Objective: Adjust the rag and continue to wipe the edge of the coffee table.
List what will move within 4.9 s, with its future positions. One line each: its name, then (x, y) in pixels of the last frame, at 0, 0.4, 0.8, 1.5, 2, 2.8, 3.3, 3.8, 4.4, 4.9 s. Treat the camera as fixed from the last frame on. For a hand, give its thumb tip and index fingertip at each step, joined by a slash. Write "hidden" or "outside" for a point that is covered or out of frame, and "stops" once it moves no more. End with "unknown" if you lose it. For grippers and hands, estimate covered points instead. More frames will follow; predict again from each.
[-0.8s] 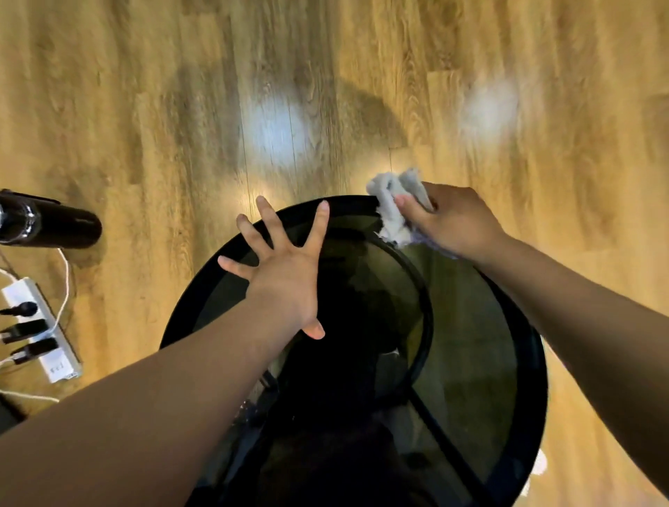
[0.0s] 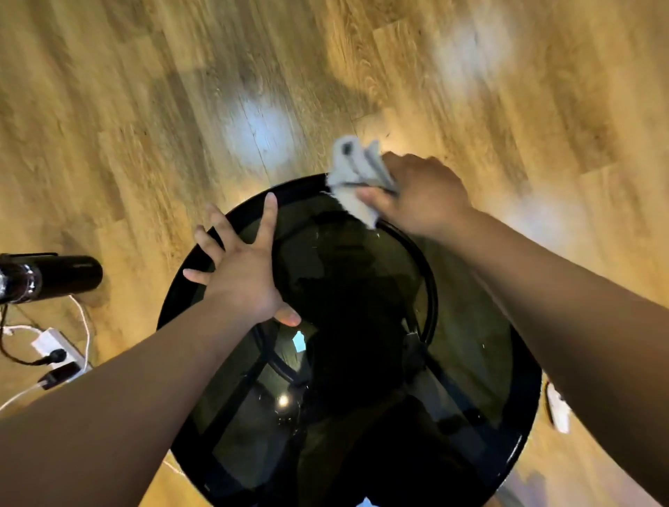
light grey rag: (358, 178) (483, 243) (377, 179) (452, 212) (524, 386) (536, 325) (500, 253) (252, 217) (154, 440) (149, 456)
left hand: (298, 322)/(269, 191) (297, 322)/(268, 190) (299, 321)/(276, 186) (453, 360)/(451, 233) (459, 362)/(442, 226) (450, 361)/(443, 226) (444, 349)/(440, 229) (249, 411)/(221, 380) (114, 489)/(120, 471) (103, 477)/(136, 460)
right hand: (360, 186)/(381, 166) (470, 239)/(489, 243) (371, 176)/(387, 181) (463, 223)/(455, 211) (518, 401)/(516, 388) (529, 336)/(529, 329) (492, 249)/(485, 243) (206, 215)/(243, 201) (162, 496)/(176, 444) (158, 493)/(187, 438)

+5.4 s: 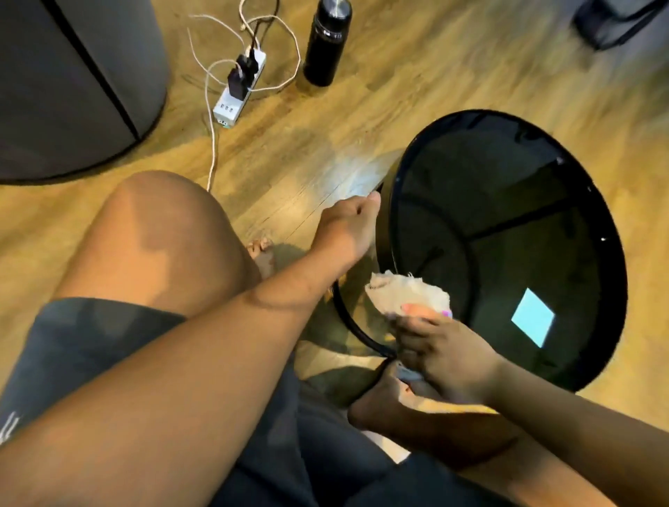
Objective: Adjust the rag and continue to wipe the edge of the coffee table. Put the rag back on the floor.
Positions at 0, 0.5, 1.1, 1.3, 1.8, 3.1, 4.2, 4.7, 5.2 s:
light grey rag: (410, 298) (405, 153) (464, 359) (405, 292) (505, 378) (446, 368) outside outside (609, 466)
left hand: (372, 192)/(371, 228) (366, 167)/(373, 193) (395, 235)/(394, 240) (397, 236)/(387, 249) (448, 338)/(474, 298) (436, 338)/(471, 304) outside outside (609, 457)/(613, 446)
right hand: (417, 375)/(426, 367) (363, 219)/(372, 207) (498, 416)/(477, 412) (400, 331)/(388, 325) (510, 418)/(506, 416) (454, 394)/(454, 351) outside outside (606, 486)/(613, 483)

